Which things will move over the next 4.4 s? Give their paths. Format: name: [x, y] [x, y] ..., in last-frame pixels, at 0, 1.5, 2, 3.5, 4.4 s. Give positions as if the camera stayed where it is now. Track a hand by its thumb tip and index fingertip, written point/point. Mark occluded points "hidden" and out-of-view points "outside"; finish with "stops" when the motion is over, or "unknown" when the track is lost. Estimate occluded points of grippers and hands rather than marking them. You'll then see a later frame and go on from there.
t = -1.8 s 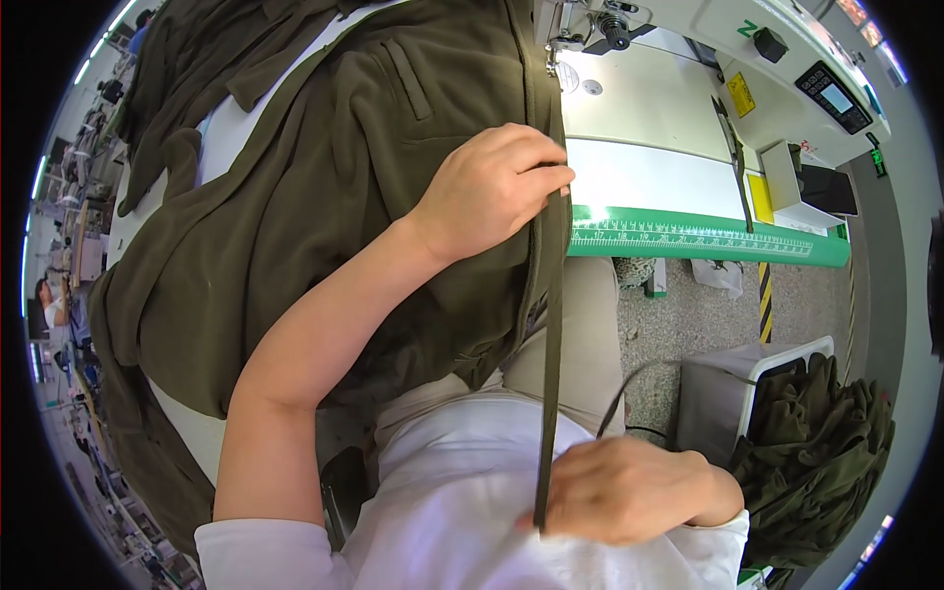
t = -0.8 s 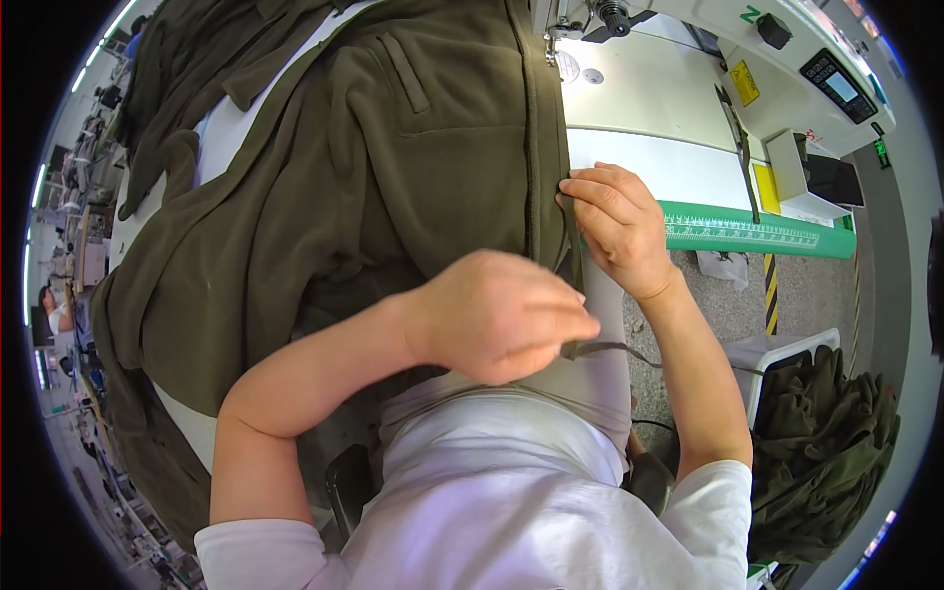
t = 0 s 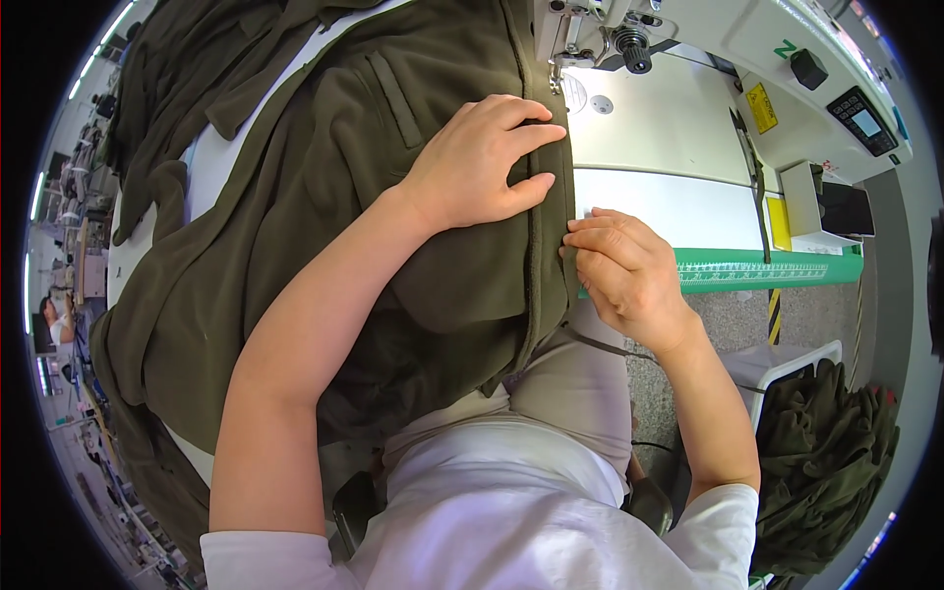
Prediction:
olive green fleece jacket: [351, 214] [351, 200] [347, 207] [350, 191] [356, 242]
long olive fabric tape: [571, 288] [581, 283] [602, 314] [571, 265] [569, 358]
left hand: [543, 177]/[554, 135] [547, 142]/[562, 126] [537, 331]/[547, 326] [542, 144]/[553, 122] [370, 181]/[383, 124]
right hand: [583, 266]/[584, 257] [580, 255]/[574, 240] [582, 249]/[580, 239] [585, 213]/[581, 201] [509, 364]/[506, 327]

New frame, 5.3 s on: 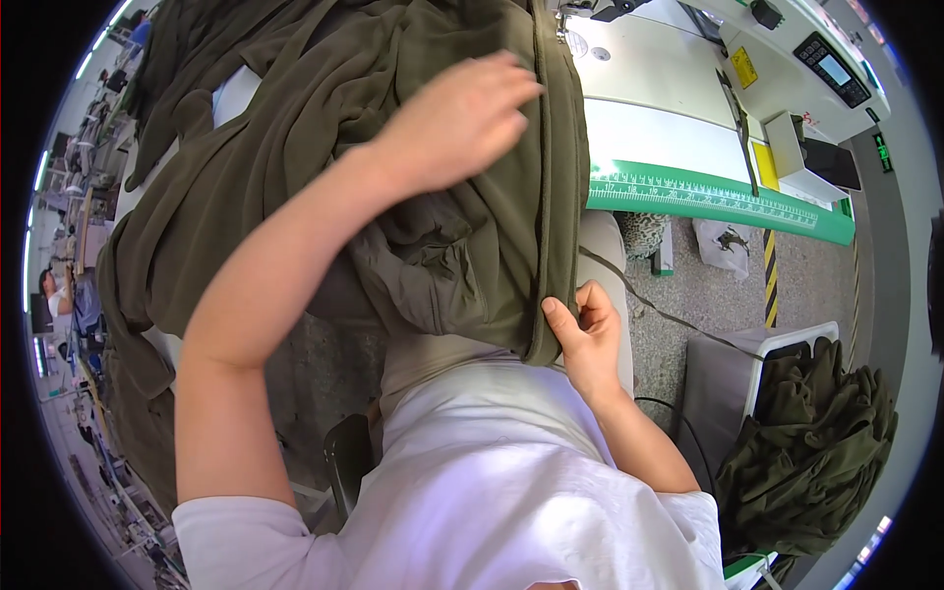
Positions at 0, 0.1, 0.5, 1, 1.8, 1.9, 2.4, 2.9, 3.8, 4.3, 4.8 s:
olive green fleece jacket: [361, 170] [360, 173] [362, 173] [345, 188] [350, 203] [350, 202] [353, 201] [363, 195] [366, 143] [361, 131] [362, 127]
long olive fabric tape: [593, 257] [593, 257] [593, 257] [593, 257] [593, 257] [593, 257] [593, 257] [593, 257] [592, 254] [582, 250] [570, 198]
left hand: [505, 122]/[518, 82] [549, 165]/[560, 113] [530, 279]/[532, 239] [463, 315]/[460, 304] [495, 349]/[500, 335] [490, 353]/[492, 337] [518, 353]/[521, 347] [452, 360]/[467, 340] [560, 146]/[556, 107] [560, 146]/[574, 115] [542, 133]/[558, 114]
right hand: [544, 304]/[568, 315] [551, 311]/[573, 322] [521, 346]/[533, 335] [466, 390]/[458, 358] [517, 347]/[519, 335] [515, 343]/[521, 333] [533, 306]/[523, 288] [579, 317]/[557, 282] [598, 215]/[589, 213] [587, 448]/[578, 441] [591, 185]/[579, 143]

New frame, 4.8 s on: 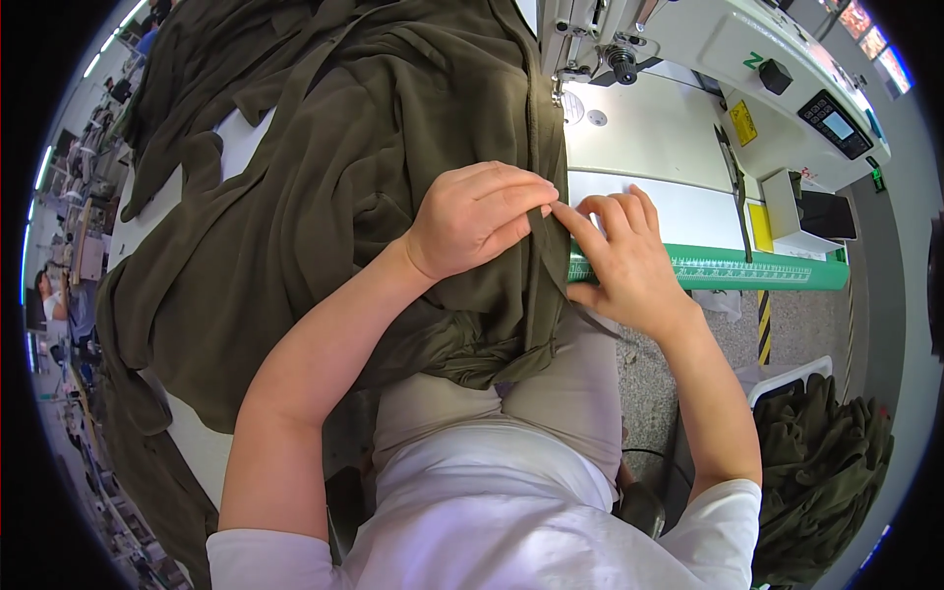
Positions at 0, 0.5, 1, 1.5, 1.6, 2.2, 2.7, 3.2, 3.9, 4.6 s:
olive green fleece jacket: [351, 206] [355, 204] [360, 195] [362, 183] [362, 180] [367, 174] [367, 177] [364, 184] [368, 180] [371, 180]
long olive fabric tape: [561, 277] [565, 278] [562, 266] [564, 254] [566, 252] [573, 255] [581, 278] [568, 324] [578, 260] [584, 263]
left hand: [533, 214]/[551, 196] [534, 240]/[552, 216] [542, 177]/[550, 139] [544, 174]/[553, 138] [545, 170]/[554, 135] [543, 153]/[554, 123] [545, 223]/[566, 213] [555, 287]/[572, 269] [547, 177]/[556, 137] [520, 156]/[523, 125]
right hand: [582, 261]/[572, 221] [577, 224]/[570, 211] [574, 228]/[569, 220] [576, 227]/[571, 214] [577, 222]/[572, 209] [578, 215]/[571, 199] [580, 243]/[576, 233] [580, 244]/[579, 238] [582, 232]/[578, 224] [597, 245]/[586, 228]

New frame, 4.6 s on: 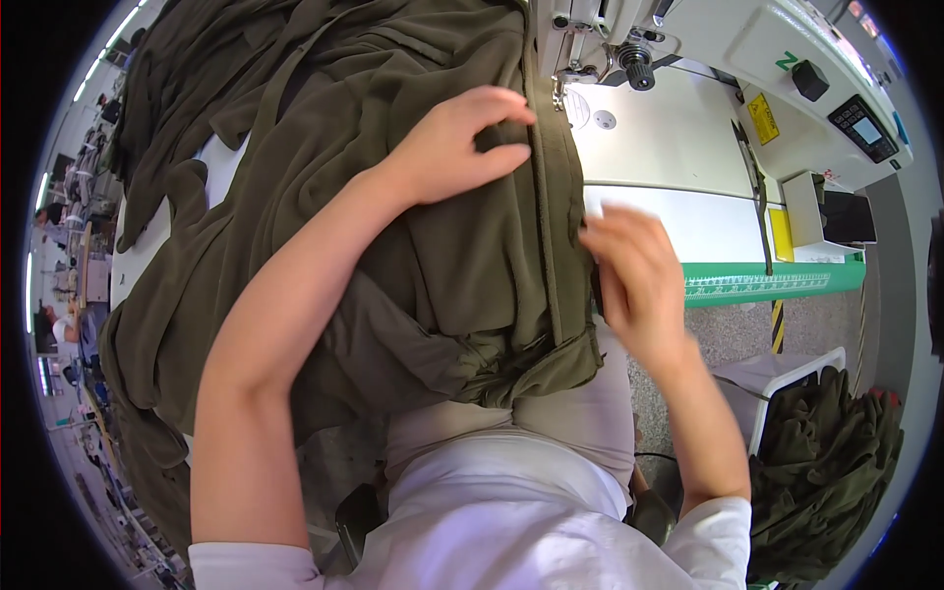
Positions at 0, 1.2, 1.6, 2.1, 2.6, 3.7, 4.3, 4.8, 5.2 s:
olive green fleece jacket: [357, 206] [341, 248] [343, 258] [343, 256] [336, 242] [332, 241] [333, 236] [333, 226] [344, 207]
long olive fabric tape: [594, 288] [604, 302] [604, 302] [604, 302] [598, 296] [614, 461] [586, 330] [583, 329] [584, 297]
left hand: [520, 169]/[521, 131] [456, 256]/[476, 231] [531, 330]/[541, 315] [511, 332]/[511, 316] [557, 261]/[553, 219] [543, 264]/[564, 245] [535, 249]/[551, 227] [544, 276]/[565, 261] [546, 189]/[538, 165]
right hand: [608, 264]/[596, 248] [557, 345]/[548, 335] [563, 347]/[554, 332] [553, 339]/[557, 333] [613, 294]/[605, 296] unknown

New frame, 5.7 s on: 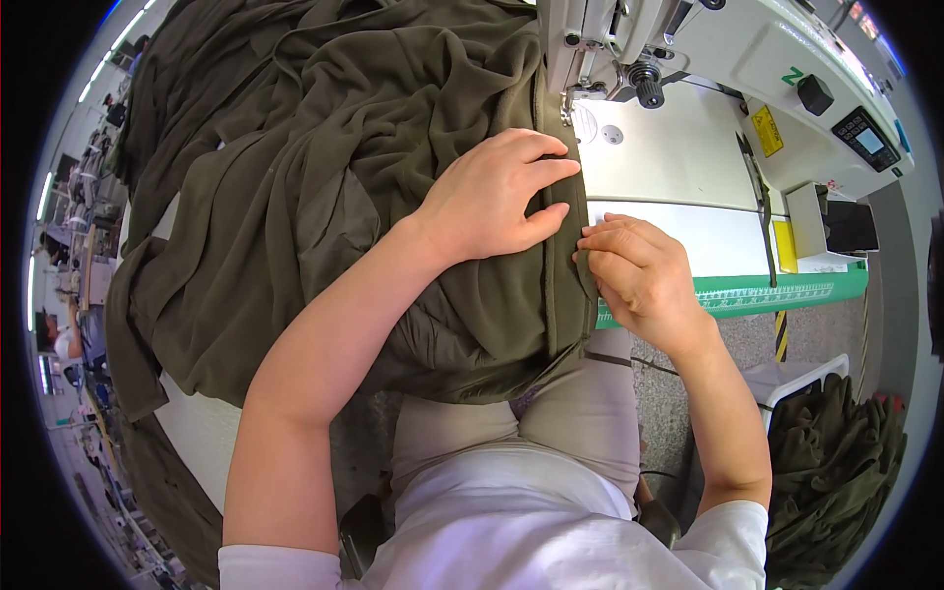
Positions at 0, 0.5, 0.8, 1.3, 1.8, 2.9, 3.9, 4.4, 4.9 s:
olive green fleece jacket: [357, 206] [364, 188] [364, 191] [367, 201] [364, 206] [368, 191] [361, 203] [357, 193] [363, 184]
long olive fabric tape: [588, 302] [593, 286] [594, 284] [612, 320] [594, 309] [600, 272] [607, 387] [598, 294] [603, 276]
right hand: [600, 269]/[595, 259] [601, 248]/[591, 234] [602, 246]/[591, 229] [600, 271]/[593, 259] [600, 265]/[596, 259] [600, 232]/[590, 216] [599, 262]/[591, 246] [606, 260]/[595, 244] [605, 233]/[590, 211]

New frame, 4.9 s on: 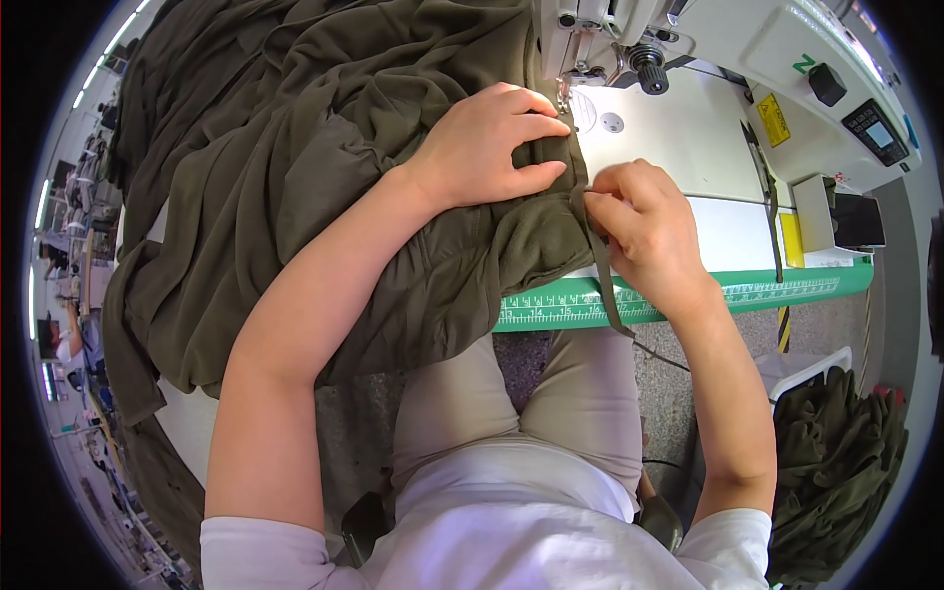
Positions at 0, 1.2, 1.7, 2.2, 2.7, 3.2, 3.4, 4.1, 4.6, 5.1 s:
long olive fabric tape: [603, 273] [609, 357] [585, 286] [577, 279] [581, 267] [593, 264] stops
left hand: [553, 168]/[559, 134] [568, 358]/[582, 357] [572, 226]/[583, 170] [564, 203]/[564, 163] [559, 164]/[561, 129] [562, 212]/[556, 170] [562, 210]/[558, 168] [562, 206]/[562, 166] [559, 189]/[558, 153] [559, 185]/[556, 150]
right hand: [605, 225]/[590, 203] [612, 243]/[592, 215] [607, 243]/[590, 220] [609, 235]/[588, 213] [607, 202]/[581, 176] [603, 171]/[591, 153] [604, 175]/[592, 160] [597, 191]/[583, 179] [594, 178]/[580, 164] [592, 172]/[580, 159]

